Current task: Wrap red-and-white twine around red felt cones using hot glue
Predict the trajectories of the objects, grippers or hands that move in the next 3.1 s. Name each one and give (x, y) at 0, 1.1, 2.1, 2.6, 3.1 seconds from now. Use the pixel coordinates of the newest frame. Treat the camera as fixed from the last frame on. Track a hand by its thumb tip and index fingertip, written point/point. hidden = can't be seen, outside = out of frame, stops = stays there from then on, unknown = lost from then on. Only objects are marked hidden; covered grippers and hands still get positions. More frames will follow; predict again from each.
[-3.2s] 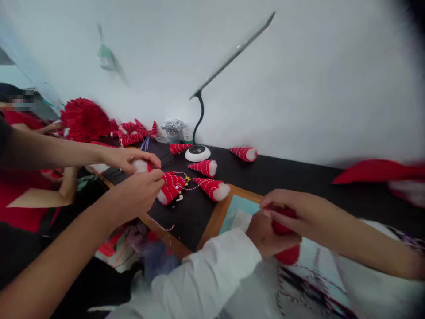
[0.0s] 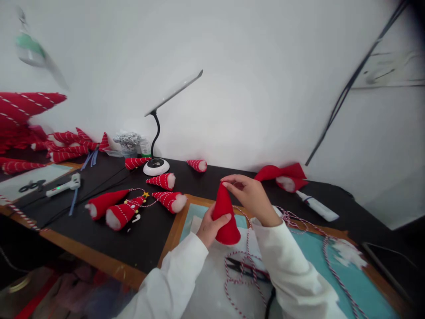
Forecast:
plain red felt cone with white stuffing: (225, 217) (212, 224) (214, 225) (214, 230) (213, 231)
red-and-white twine length: (244, 270) (232, 256) (237, 260) hidden hidden
left hand: (231, 213)/(227, 206) (81, 160)/(77, 175) (209, 195)/(208, 196) (98, 154)/(106, 152) outside
right hand: (225, 183)/(220, 181) (211, 194)/(208, 195) (211, 198)/(209, 198) (214, 198)/(214, 203) (213, 198)/(213, 205)

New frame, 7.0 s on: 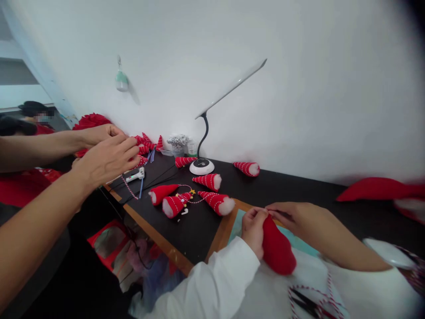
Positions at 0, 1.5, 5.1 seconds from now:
plain red felt cone with white stuffing: (277, 246) outside outside
red-and-white twine length: (319, 294) outside outside
left hand: (239, 196)/(243, 192) (277, 240)/(268, 248) (261, 257)/(258, 262)
right hand: (273, 211)/(265, 213) outside outside

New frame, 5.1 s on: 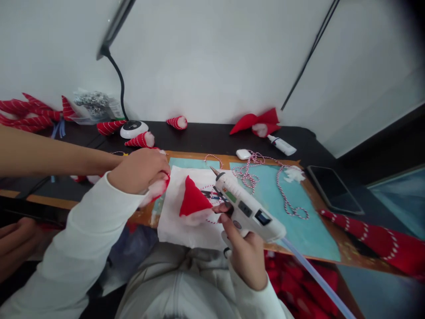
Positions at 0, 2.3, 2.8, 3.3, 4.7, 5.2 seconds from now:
twine-wrapped red felt cone with white stuffing: (157, 184) (187, 212) (190, 212) (193, 211) stops
white hot glue gun: (249, 211) hidden hidden (255, 256) hidden (259, 246)
left hand: (170, 177)/(168, 181) (190, 199)/(177, 191) (195, 201)/(179, 189) (197, 203)/(182, 188) (197, 207)/(188, 181) (197, 207)/(189, 181)

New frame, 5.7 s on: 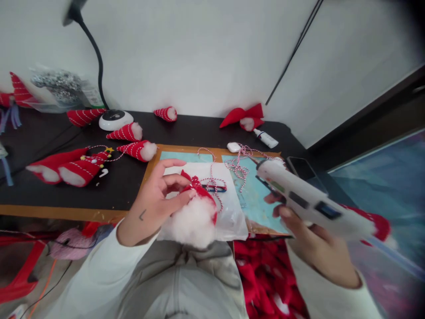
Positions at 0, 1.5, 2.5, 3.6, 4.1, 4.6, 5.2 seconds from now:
twine-wrapped red felt cone with white stuffing: (197, 206) (174, 152) (182, 164) (187, 165) stops
white hot glue gun: (309, 202) (225, 165) (227, 171) stops
small black thread snips: (214, 188) (214, 188) (211, 186) (205, 150) (198, 149) stops
left hand: (193, 189)/(181, 165) (170, 143)/(155, 129) (178, 153)/(170, 140) (181, 155)/(180, 155) stops
right hand: (269, 199)/(270, 192) (229, 176)/(231, 163) (224, 191)/(218, 187) (203, 150)/(206, 160) (196, 151)/(200, 160) (199, 151)/(202, 159) (197, 152)/(208, 160)

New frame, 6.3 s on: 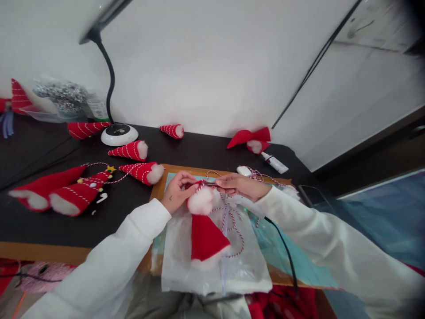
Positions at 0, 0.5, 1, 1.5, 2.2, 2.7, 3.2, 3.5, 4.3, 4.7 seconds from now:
right hand: (215, 184)/(222, 190) (211, 185)/(219, 192) (211, 189)/(219, 193) (211, 184)/(214, 191) (211, 184)/(214, 192) (211, 188)/(216, 194) (213, 187)/(215, 194) (212, 188)/(215, 195) (210, 189)/(215, 196) (207, 192)/(214, 197)

